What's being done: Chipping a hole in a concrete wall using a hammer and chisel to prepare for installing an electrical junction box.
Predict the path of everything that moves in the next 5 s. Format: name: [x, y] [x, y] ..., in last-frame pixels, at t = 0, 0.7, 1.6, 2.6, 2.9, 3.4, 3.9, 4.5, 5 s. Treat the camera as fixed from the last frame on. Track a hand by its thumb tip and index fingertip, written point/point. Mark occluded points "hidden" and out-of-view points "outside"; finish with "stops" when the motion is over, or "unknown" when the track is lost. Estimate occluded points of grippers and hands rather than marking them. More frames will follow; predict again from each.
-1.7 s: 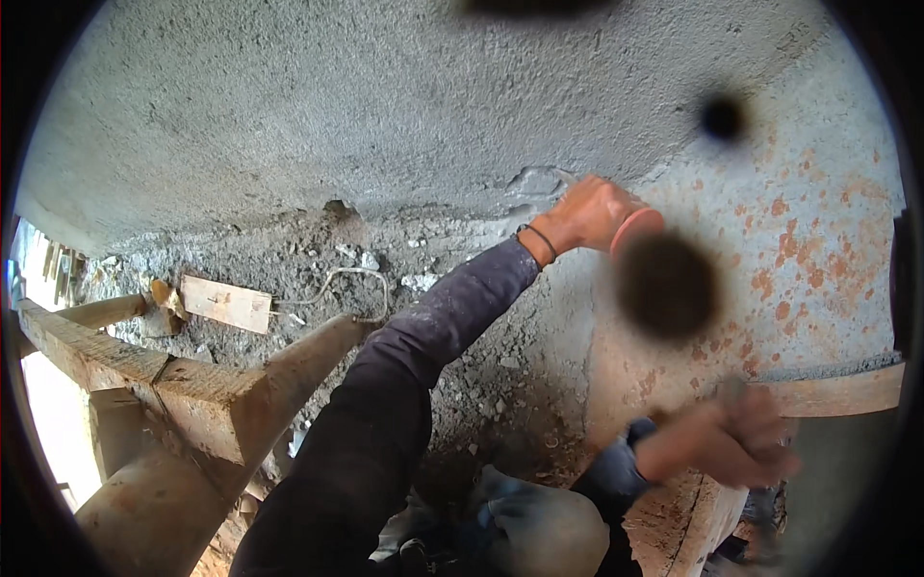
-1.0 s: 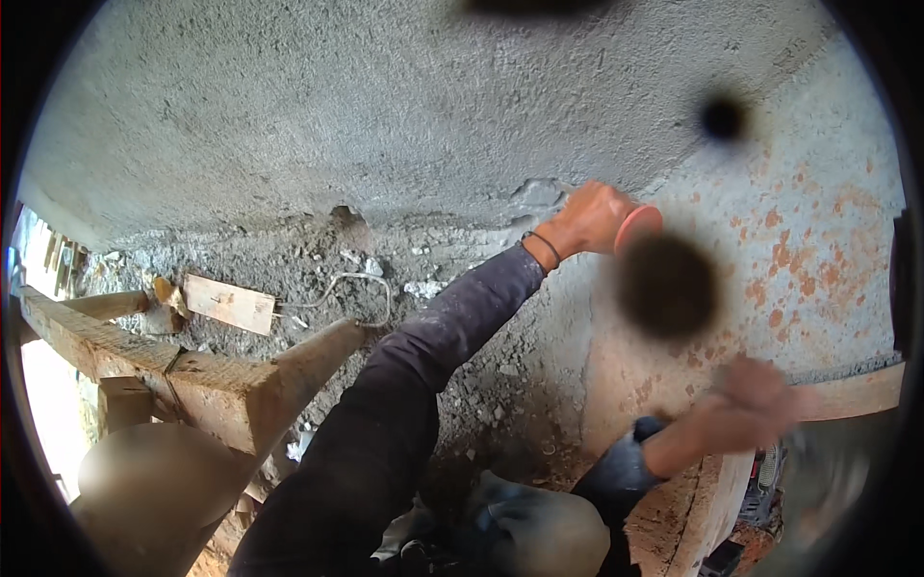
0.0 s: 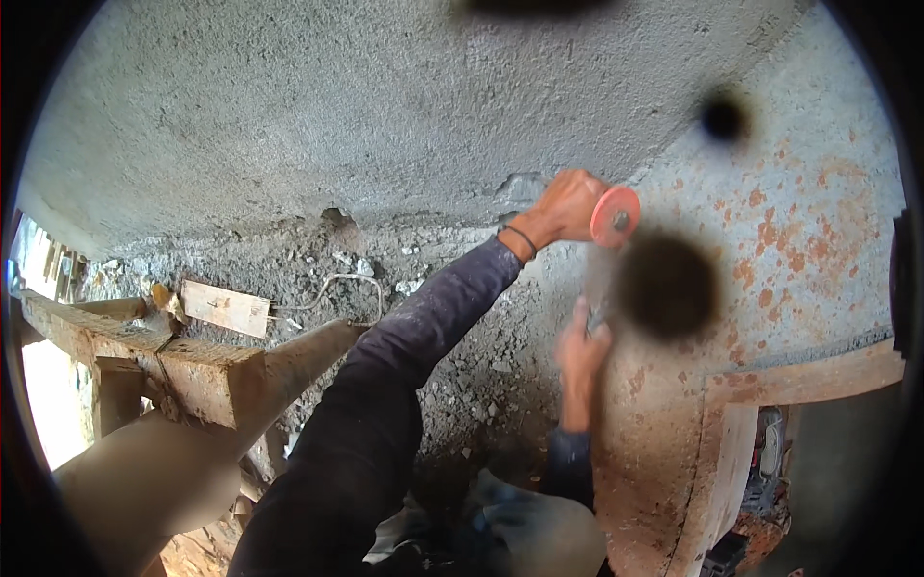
steel chisel with orange hand guard: [586, 202] [569, 233] [547, 237] [553, 235] [557, 235] [557, 249] [553, 245] [556, 239] [565, 239]
metal hammer: [598, 286] [630, 379] [613, 427] [560, 316] [551, 307] [575, 399] [616, 475] [540, 311] [592, 447]
left hand: [612, 222]/[603, 203] [586, 267]/[599, 260] [570, 257]/[574, 251] [566, 265]/[587, 251] [576, 266]/[592, 253] [573, 292]/[562, 274] [567, 284]/[568, 268] [568, 268]/[581, 256] [578, 266]/[592, 253]
right hand: [601, 283]/[609, 282] [590, 347]/[581, 371] [576, 366]/[553, 368] [551, 336]/[525, 342] [522, 299]/[505, 314] [550, 358]/[533, 381] [612, 429]/[588, 430] [514, 303]/[506, 310] [564, 385]/[555, 367]

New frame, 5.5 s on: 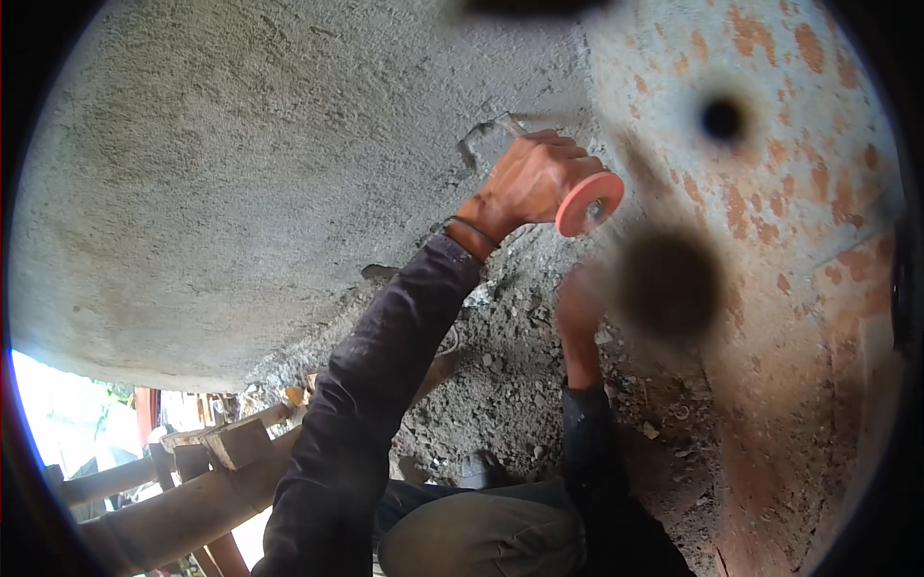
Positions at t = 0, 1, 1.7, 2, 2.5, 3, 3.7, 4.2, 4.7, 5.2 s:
steel chisel with orange hand guard: [556, 172] [515, 201] [503, 191] [507, 192] [508, 191] [529, 237] [507, 203] [499, 197] [505, 192] [505, 202]
metal hammer: [614, 274] [717, 438] [641, 354] [585, 309] [612, 352] [644, 342] [684, 397] [692, 458] [556, 278] [599, 322]
left hand: [598, 198]/[600, 173] [556, 223]/[562, 207] [552, 207]/[534, 207] [557, 201]/[537, 201] [558, 198]/[541, 196] [564, 251]/[572, 228] [538, 227]/[539, 212] [532, 217]/[529, 199] [533, 226]/[530, 207] [542, 238]/[536, 224]
right hand: [604, 265]/[611, 262] [652, 357]/[634, 378] [579, 315]/[566, 330] [561, 298]/[551, 298] [549, 274]/[544, 283] [586, 330]/[592, 361] [615, 348]/[610, 376] [605, 351]/[600, 348] [557, 294]/[546, 299] [555, 312]/[555, 335]

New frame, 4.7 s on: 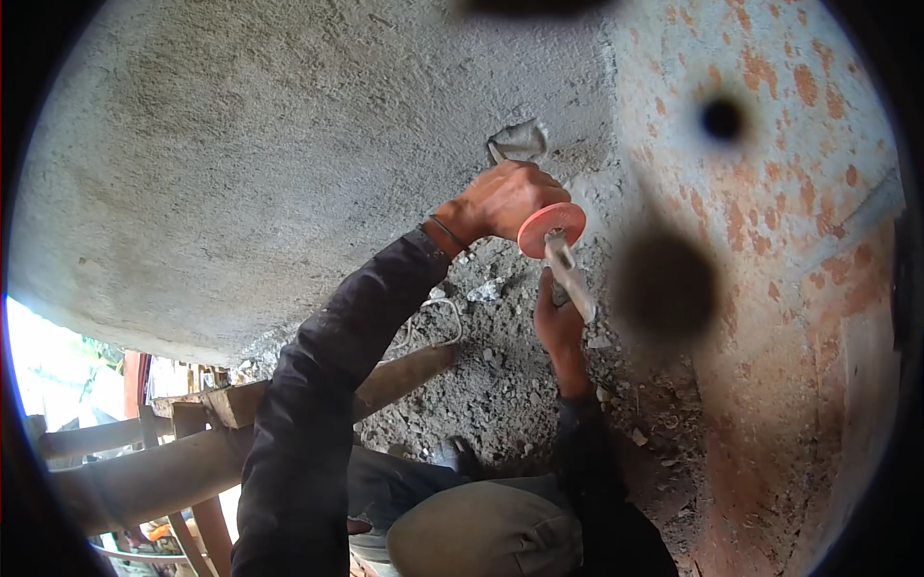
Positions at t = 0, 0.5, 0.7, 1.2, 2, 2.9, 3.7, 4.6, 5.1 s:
steel chisel with orange hand guard: [525, 193] [524, 203] [542, 246] [522, 214] [519, 206] [537, 220] [532, 209] [525, 228] [531, 220]
metal hammer: [566, 278] [600, 327] [619, 360] [679, 392] [599, 302] [646, 360] [658, 357] [580, 363] [682, 381]
left hand: [549, 228]/[548, 209] [556, 241]/[551, 227] [570, 273]/[565, 263] [552, 241]/[553, 229] [551, 232]/[553, 215] [566, 247]/[561, 236] [555, 229]/[554, 210] [559, 256]/[553, 241] [562, 242]/[562, 230]
right hand: [566, 293]/[554, 297] [560, 314]/[558, 336] [574, 331]/[576, 351] [622, 351]/[615, 379] [581, 294]/[580, 301] [600, 333]/[602, 342] [599, 316]/[592, 304] [546, 340]/[544, 343] [634, 348]/[618, 373]

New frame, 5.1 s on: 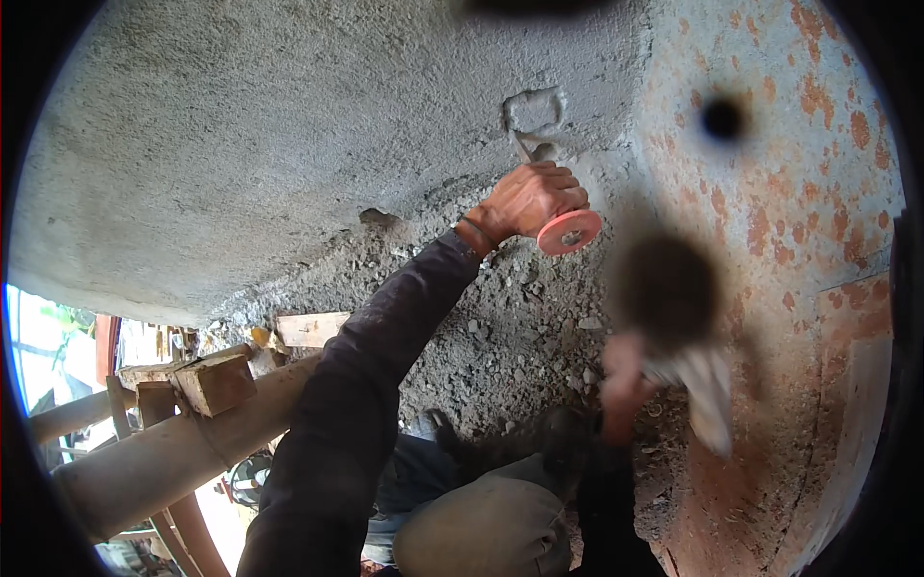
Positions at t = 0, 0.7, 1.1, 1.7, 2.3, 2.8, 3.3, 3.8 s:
steel chisel with orange hand guard: [544, 190] [542, 184] [591, 164] [590, 157] [597, 152] [594, 174] [594, 159] [588, 154]
metal hammer: [686, 375] [580, 266] [671, 341] [600, 298] [691, 453] [644, 332] [626, 254] hidden
left hand: [573, 218]/[575, 205] [572, 212]/[573, 196] [618, 199]/[620, 185] [620, 180]/[623, 163] [620, 185]/[624, 166] [621, 213]/[617, 198] [620, 189]/[622, 177] [612, 185]/[618, 168]
right hand: [642, 337]/[622, 359] [561, 276]/[568, 268] [624, 307]/[616, 330] [583, 284]/[577, 294] [697, 355]/[673, 340] [613, 318]/[610, 325] [620, 269]/[610, 281] [655, 273]/[644, 266]

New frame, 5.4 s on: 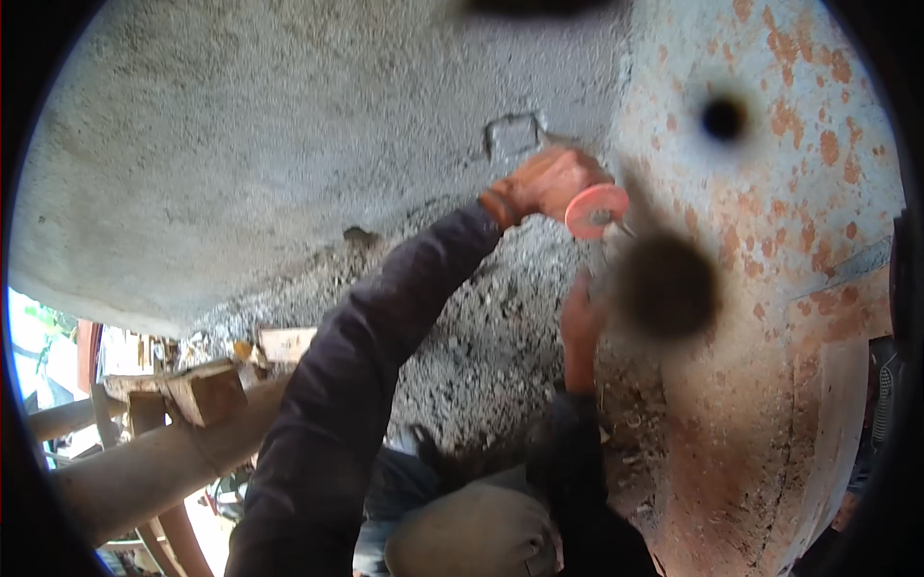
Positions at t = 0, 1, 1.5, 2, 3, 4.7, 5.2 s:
steel chisel with orange hand guard: [570, 177] [578, 193] [585, 187] [575, 187] [583, 198] [580, 200] [570, 199]
metal hammer: [609, 257] [707, 489] [678, 467] [595, 267] [665, 429] [648, 390] [604, 279]
left hand: [598, 217]/[603, 194] [600, 220]/[605, 206] [605, 221]/[611, 202] [607, 225]/[611, 204] [599, 226]/[603, 212] [600, 239]/[596, 222] [587, 243]/[590, 228]
right hand: [581, 261]/[575, 269] [688, 403]/[667, 406] [637, 355]/[651, 338] [581, 272]/[596, 259] [654, 366]/[647, 347] [595, 312]/[587, 313] [582, 290]/[575, 296]

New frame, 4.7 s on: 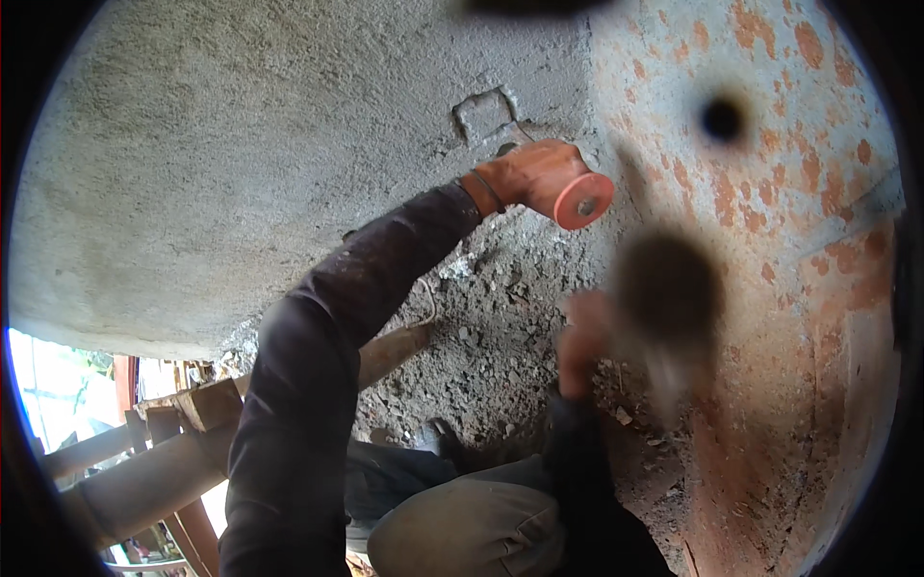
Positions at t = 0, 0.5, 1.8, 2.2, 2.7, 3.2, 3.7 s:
steel chisel with orange hand guard: [553, 170] [542, 171] [541, 182] [533, 178] [540, 174] [524, 179] [523, 190]
metal hammer: [657, 361] [594, 248] [651, 403] [706, 439] [657, 398] [583, 232] [644, 338]
left hand: [581, 207]/[575, 190] [568, 214]/[569, 197] [564, 209]/[575, 189] [562, 207]/[569, 186] [566, 209]/[570, 185] [564, 206]/[568, 187] [556, 218]/[560, 203]
right hand: [586, 284]/[582, 287] [572, 263]/[567, 271] [620, 326]/[598, 339] [656, 340]/[638, 324] [633, 306]/[613, 291] [564, 250]/[563, 265] [598, 295]/[589, 323]

